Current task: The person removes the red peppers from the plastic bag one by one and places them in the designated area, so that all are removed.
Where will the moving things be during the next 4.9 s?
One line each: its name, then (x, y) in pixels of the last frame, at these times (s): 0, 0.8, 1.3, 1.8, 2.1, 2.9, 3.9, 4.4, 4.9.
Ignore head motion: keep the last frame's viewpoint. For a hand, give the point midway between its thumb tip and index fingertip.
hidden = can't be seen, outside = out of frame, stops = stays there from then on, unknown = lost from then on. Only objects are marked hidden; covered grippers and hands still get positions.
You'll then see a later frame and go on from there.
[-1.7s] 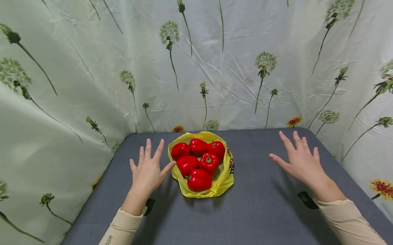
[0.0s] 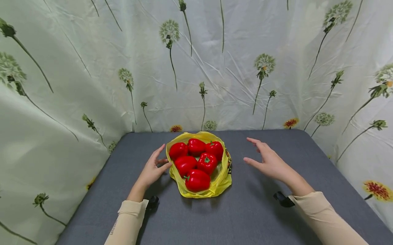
red bell pepper: (207, 163) (207, 163) (207, 163) (207, 163) (207, 162) (207, 162) (213, 159) (220, 158) (228, 153)
right hand: (244, 150) (224, 153) (214, 155) (207, 160) (206, 162) (206, 163) (212, 156) (220, 152) (230, 148)

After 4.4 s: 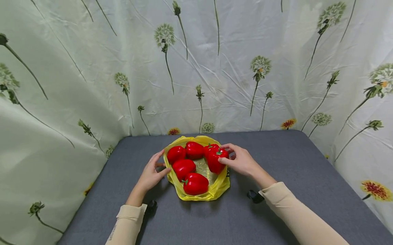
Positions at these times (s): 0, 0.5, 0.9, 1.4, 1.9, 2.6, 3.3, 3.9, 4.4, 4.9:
red bell pepper: (217, 161) (226, 156) (233, 155) (240, 154) (245, 155) stops
right hand: (218, 154) (227, 150) (235, 147) (241, 146) (245, 147) (249, 147) stops

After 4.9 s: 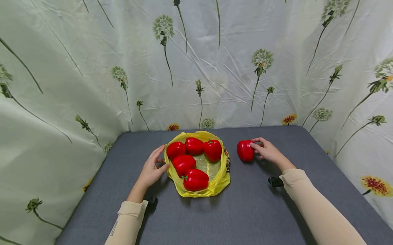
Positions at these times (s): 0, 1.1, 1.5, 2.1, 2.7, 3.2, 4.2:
right hand: (250, 144) (244, 136) (234, 136) (214, 138) (209, 140) (210, 144) (208, 148)

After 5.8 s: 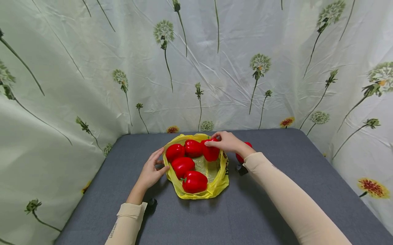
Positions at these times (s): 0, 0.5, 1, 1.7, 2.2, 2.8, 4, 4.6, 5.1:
red bell pepper: (211, 150) (218, 142) (227, 139) (248, 136) (259, 140) (264, 149) (261, 153) stops
right hand: (207, 142) (216, 135) (226, 131) (248, 129) (260, 133) (265, 141) (264, 145) stops

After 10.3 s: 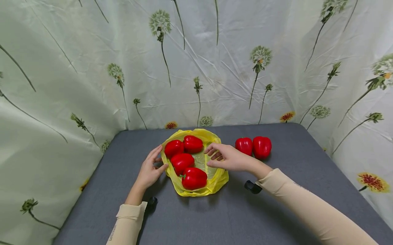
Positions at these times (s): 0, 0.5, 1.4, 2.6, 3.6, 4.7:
red bell pepper: (195, 178) (195, 178) (194, 178) (194, 179) (194, 179) (203, 165)
right hand: (204, 161) (193, 168) (187, 176) (187, 178) (186, 176) (198, 161)

